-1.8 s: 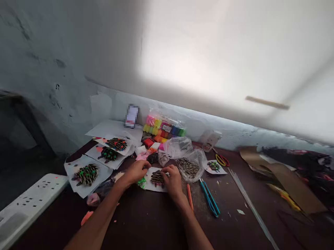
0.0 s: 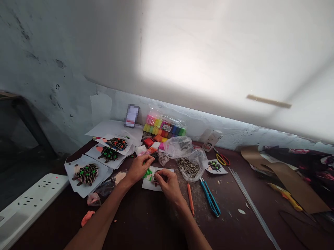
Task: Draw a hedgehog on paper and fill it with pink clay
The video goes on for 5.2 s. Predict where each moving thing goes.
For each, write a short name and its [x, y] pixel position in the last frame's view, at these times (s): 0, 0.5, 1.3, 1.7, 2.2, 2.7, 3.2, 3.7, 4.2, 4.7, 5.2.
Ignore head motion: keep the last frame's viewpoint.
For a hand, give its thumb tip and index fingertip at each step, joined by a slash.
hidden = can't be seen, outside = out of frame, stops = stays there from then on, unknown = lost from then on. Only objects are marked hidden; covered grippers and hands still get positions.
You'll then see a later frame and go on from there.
small clear bag of green clay: [148, 174] [153, 173] [153, 174] [153, 174] [153, 173] [153, 173] [153, 175] [153, 175] [152, 170] [145, 170] [147, 181]
left hand: [155, 158]/[155, 162] [159, 169]/[157, 169] [159, 171]/[159, 171] [160, 171]/[160, 171] [160, 169]/[159, 166] [161, 169]/[160, 168] [162, 169]/[161, 170] [163, 169]/[161, 171] [159, 165]/[160, 162] [148, 162]/[154, 161] [165, 168]/[161, 176]
right hand: [154, 174]/[154, 179] [163, 168]/[162, 174] [159, 171]/[158, 174] [160, 172]/[159, 177] [161, 173]/[158, 170] [159, 172]/[155, 173] [158, 175]/[155, 176] [158, 175]/[155, 177] [167, 169]/[164, 171] [165, 168]/[163, 172] [163, 169]/[158, 165]

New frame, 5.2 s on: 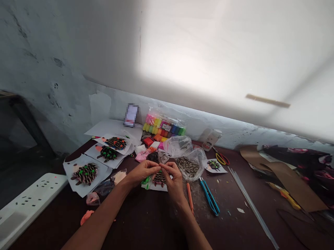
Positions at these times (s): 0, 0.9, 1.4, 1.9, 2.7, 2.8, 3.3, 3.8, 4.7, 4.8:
left hand: [164, 167]/[161, 175] [161, 163]/[156, 167] [162, 163]/[156, 168] [164, 166]/[160, 173] [163, 168]/[159, 171] [164, 168]/[159, 171] [159, 164]/[155, 168] stops
right hand: [162, 168]/[158, 164] [163, 169]/[158, 161] [163, 168]/[162, 170] [161, 170]/[161, 171] [161, 170]/[159, 171] [162, 169]/[160, 172] [164, 170]/[163, 173] [163, 176]/[160, 179] stops

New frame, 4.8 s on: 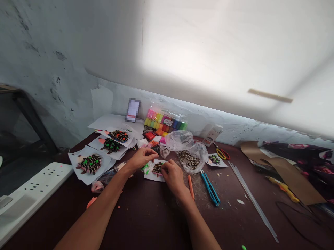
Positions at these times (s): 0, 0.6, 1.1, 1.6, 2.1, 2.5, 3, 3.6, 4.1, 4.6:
right hand: [163, 169]/[160, 170] [162, 168]/[159, 169] [163, 168]/[160, 169] [163, 168]/[160, 169] [164, 168]/[160, 169] [163, 167]/[158, 167] [162, 167]/[159, 167] [162, 166]/[159, 168] [163, 164]/[160, 167] [158, 163]/[159, 169]

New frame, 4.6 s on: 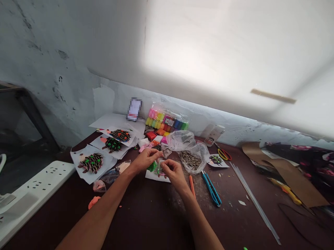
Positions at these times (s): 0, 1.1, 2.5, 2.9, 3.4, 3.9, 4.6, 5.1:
small clear bag of green clay: [153, 167] [159, 163] [159, 163] [159, 163] [159, 162] [158, 160] [160, 161] [160, 162]
left hand: [164, 152]/[162, 158] [160, 163]/[163, 160] [166, 160]/[163, 161] stops
right hand: [160, 163]/[161, 169] [165, 161]/[165, 164] [166, 160]/[166, 166] [162, 164]/[164, 164] [165, 162]/[166, 167] [171, 163]/[171, 167] [167, 163]/[163, 161] [164, 164]/[161, 162]

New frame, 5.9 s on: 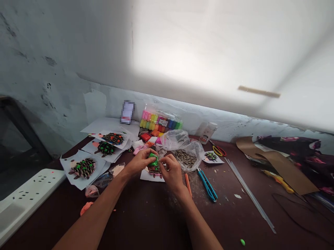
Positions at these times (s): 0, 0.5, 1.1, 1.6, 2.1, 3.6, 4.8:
small clear bag of green clay: [154, 160] [149, 163] [147, 168] [147, 173] [146, 167] [147, 171] [138, 174]
left hand: [160, 159]/[157, 156] [152, 156]/[156, 157] [161, 155]/[156, 162] [165, 162]/[163, 165] [162, 156]/[158, 160] [162, 156]/[157, 164] [149, 157]/[150, 161]
right hand: [160, 162]/[158, 165] [165, 157]/[163, 157] [162, 161]/[159, 159] [160, 161]/[158, 160] [158, 160]/[159, 158] [160, 159]/[159, 159] [168, 166]/[164, 165]

